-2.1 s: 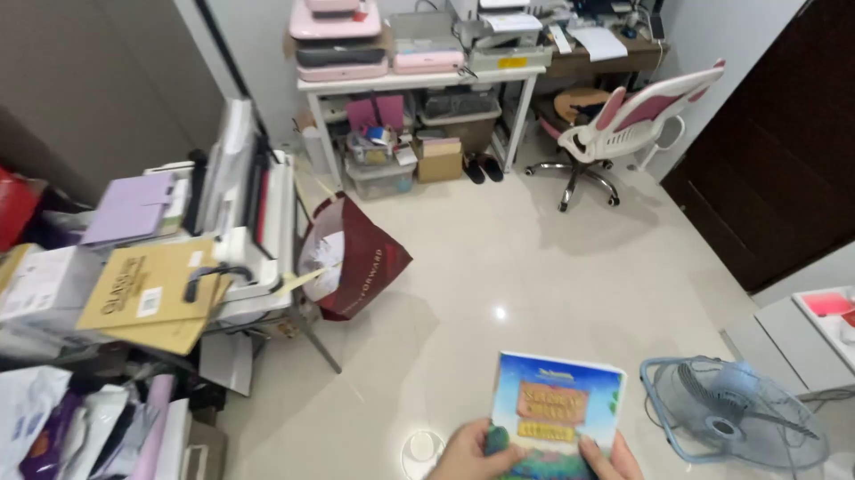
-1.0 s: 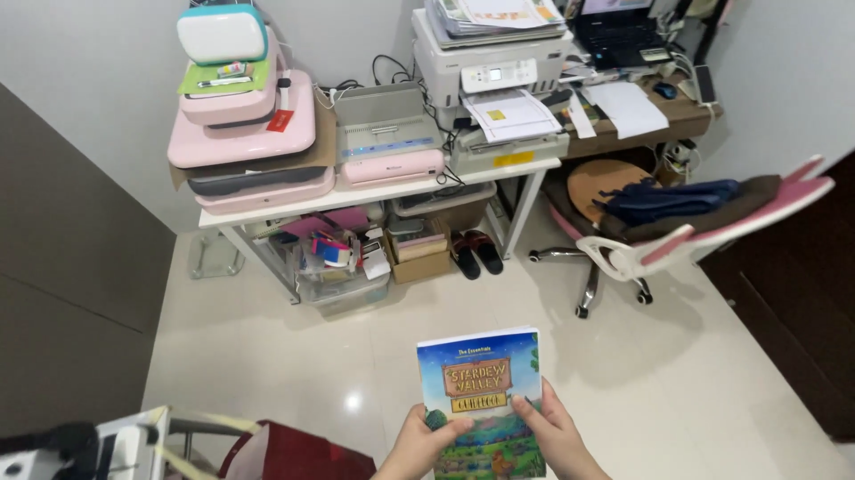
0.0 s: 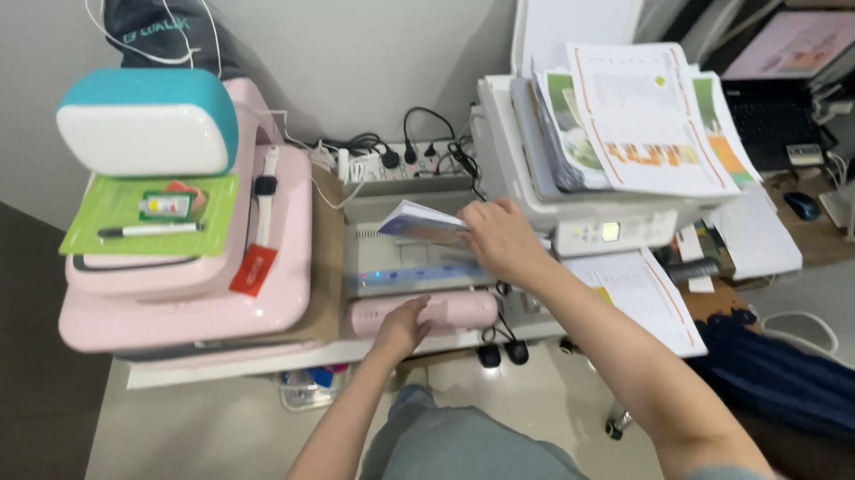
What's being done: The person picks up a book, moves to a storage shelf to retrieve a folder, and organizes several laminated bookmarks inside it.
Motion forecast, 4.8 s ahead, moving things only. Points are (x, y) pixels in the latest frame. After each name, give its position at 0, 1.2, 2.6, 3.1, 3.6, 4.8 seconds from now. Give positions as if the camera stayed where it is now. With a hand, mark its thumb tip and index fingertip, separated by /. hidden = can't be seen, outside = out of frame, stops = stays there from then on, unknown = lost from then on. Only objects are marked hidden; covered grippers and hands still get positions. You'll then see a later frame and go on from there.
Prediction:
Stardew Valley guidebook: (427, 227) (383, 194) (407, 198) (409, 200) (405, 197) (411, 191)
left hand: (426, 322)/(425, 298) (422, 289)/(424, 258) (397, 219)/(397, 185) (394, 212)/(398, 192) (398, 214)/(399, 179) (386, 202)/(398, 188)
right hand: (460, 233)/(469, 228) (403, 192)/(407, 188) (424, 204)/(423, 187) (422, 199)/(427, 198) (422, 194)/(416, 193) (429, 198)/(428, 181)

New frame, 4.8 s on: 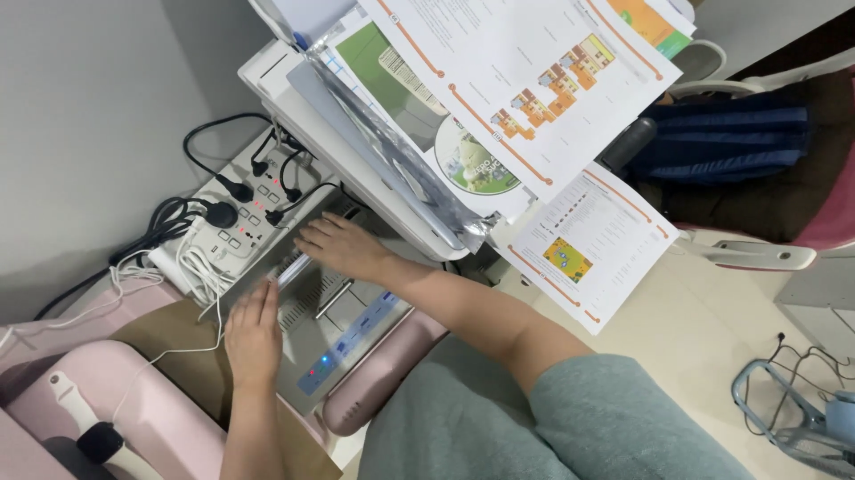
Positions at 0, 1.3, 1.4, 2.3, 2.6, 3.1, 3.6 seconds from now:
Stardew Valley guidebook: (291, 271) (291, 271) (291, 272) (284, 280) (276, 286) (302, 260) (298, 270)
left hand: (275, 309)/(274, 283) (261, 318)/(263, 292) (260, 319)/(262, 293) (257, 333)/(221, 329) (261, 331)/(211, 321) (290, 294)/(274, 269) (291, 292)/(275, 274)
right hand: (318, 259)/(301, 244) (327, 238)/(313, 240) (328, 239)/(313, 242) (340, 248)/(327, 213) (327, 246)/(311, 228) (331, 229)/(322, 227) (317, 241)/(307, 229)

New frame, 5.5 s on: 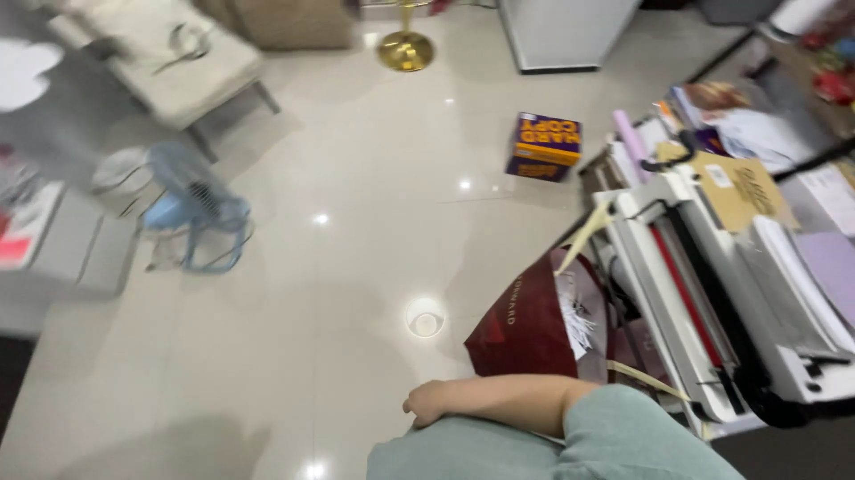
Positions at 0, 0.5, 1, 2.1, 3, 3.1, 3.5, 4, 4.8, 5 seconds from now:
tan Glass Screen Pro box with QR sticker: (741, 193) (741, 193) (741, 193) (720, 194) (714, 194) (711, 193) (716, 190) (735, 178) (718, 195) (720, 187)
tan screen protector box with red logo: hidden (681, 172) (681, 172) (681, 172) (715, 186) (715, 186) (717, 185) (707, 144) (705, 91) (698, 104)
right hand: (413, 428)/(405, 412) (438, 321)/(440, 320) (486, 206)/(485, 205) (735, 175)/(742, 192) (704, 186)/(710, 211) (702, 184)/(702, 209) (718, 174)/(710, 203) (760, 160)/(756, 175) (745, 183)/(731, 207) (746, 183)/(733, 195)

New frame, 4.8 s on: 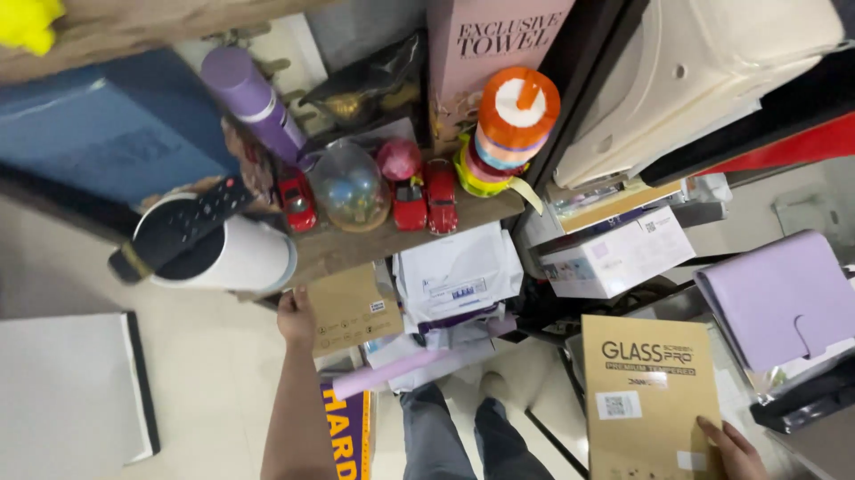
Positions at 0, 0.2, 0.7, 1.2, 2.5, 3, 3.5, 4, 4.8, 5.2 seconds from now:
tan Glass Screen Pro box with QR sticker: (651, 400) (655, 411) (654, 407) (632, 387) (705, 411) (646, 397) (622, 411) (655, 389) (638, 392) (637, 389)
tan screen protector box with red logo: (347, 308) (353, 301) (357, 294) (354, 279) stops
left hand: (299, 287)/(303, 295) (310, 271)/(301, 266) (332, 276)/(312, 280) (434, 344)/(409, 306) outside/(656, 439) (624, 457)/(583, 393) (613, 466)/(583, 403) outside/(592, 388) (577, 408)/(539, 393) (568, 392)/(559, 393)
right hand: (701, 422)/(720, 426) (698, 418)/(699, 421) (696, 420)/(699, 426) (696, 427)/(691, 427) outside/(759, 456) (722, 449)/(740, 413) (682, 400)/(714, 364) (765, 361)/(768, 338) (655, 412)/(685, 379) (679, 413)/(699, 387)

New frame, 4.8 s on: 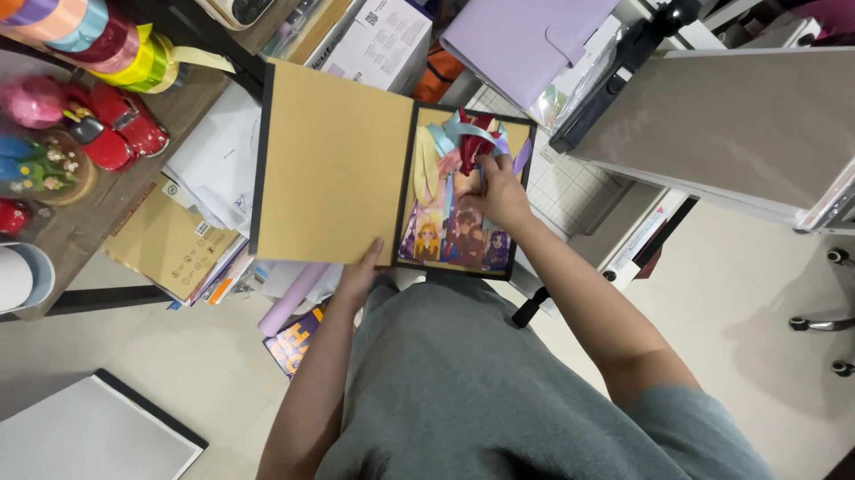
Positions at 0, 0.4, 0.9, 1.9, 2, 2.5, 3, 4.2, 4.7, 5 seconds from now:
blue bookmark with dark red ribbon: hidden (464, 217) (464, 217) (464, 217) (464, 217) (464, 217) hidden (463, 190) (455, 189) (451, 193)
blonde character bookmark with yellow ribbon: (429, 224) (429, 224) (429, 224) (433, 200) (425, 187) (401, 153) (395, 160) (412, 144) stops
purple character bookmark with pink ribbon: hidden hidden hidden hidden (428, 219) (421, 193) (415, 208) stops
peach and brown bookmark with dark red ribbon: (469, 213) (492, 198) (505, 192) (538, 178) (527, 170) (498, 150) (497, 193) stops
left hand: (385, 241)/(370, 245) (384, 230)/(390, 234) (371, 227)/(382, 234) (435, 222)/(413, 183) (428, 213)/(409, 185) (407, 185)/(395, 166) (404, 199)/(393, 187) (457, 211)/(446, 182) (435, 206)/(436, 191) (431, 211)/(431, 195)
right hand: (464, 204)/(478, 159) (486, 192)/(494, 158) (502, 186)/(506, 153) (502, 174)/(507, 152) (500, 177)/(508, 150) (491, 173)/(504, 147) (444, 201)/(450, 178) (470, 162)/(473, 142) (480, 146)/(474, 130) (470, 151)/(478, 118)

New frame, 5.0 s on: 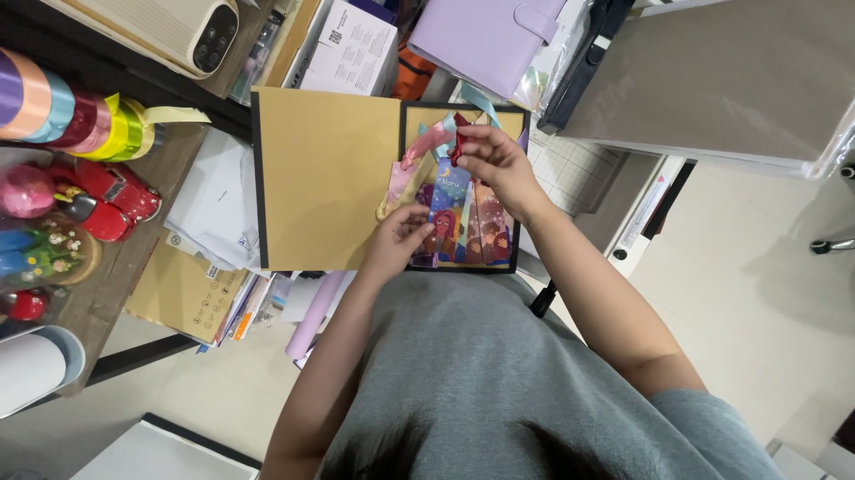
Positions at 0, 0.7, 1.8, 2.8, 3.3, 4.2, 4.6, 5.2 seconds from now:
blue bookmark with dark red ribbon: (448, 203) (358, 180) (343, 164) stops
suited character bookmark with light blue ribbon: (455, 234) (455, 234) (476, 206) (458, 213) (443, 201) (444, 210) stops
left hand: (431, 225)/(428, 208) (353, 207)/(347, 194) (453, 226)/(451, 183) (455, 197)/(441, 172) (431, 194)/(417, 165) (425, 200)/(415, 167) stops
right hand: (458, 162)/(460, 127) (456, 215)/(467, 177) (481, 197)/(483, 163) (463, 196)/(470, 174) (489, 206)/(493, 184) (474, 208)/(473, 177) (478, 200)/(475, 172) (467, 201)/(461, 179)

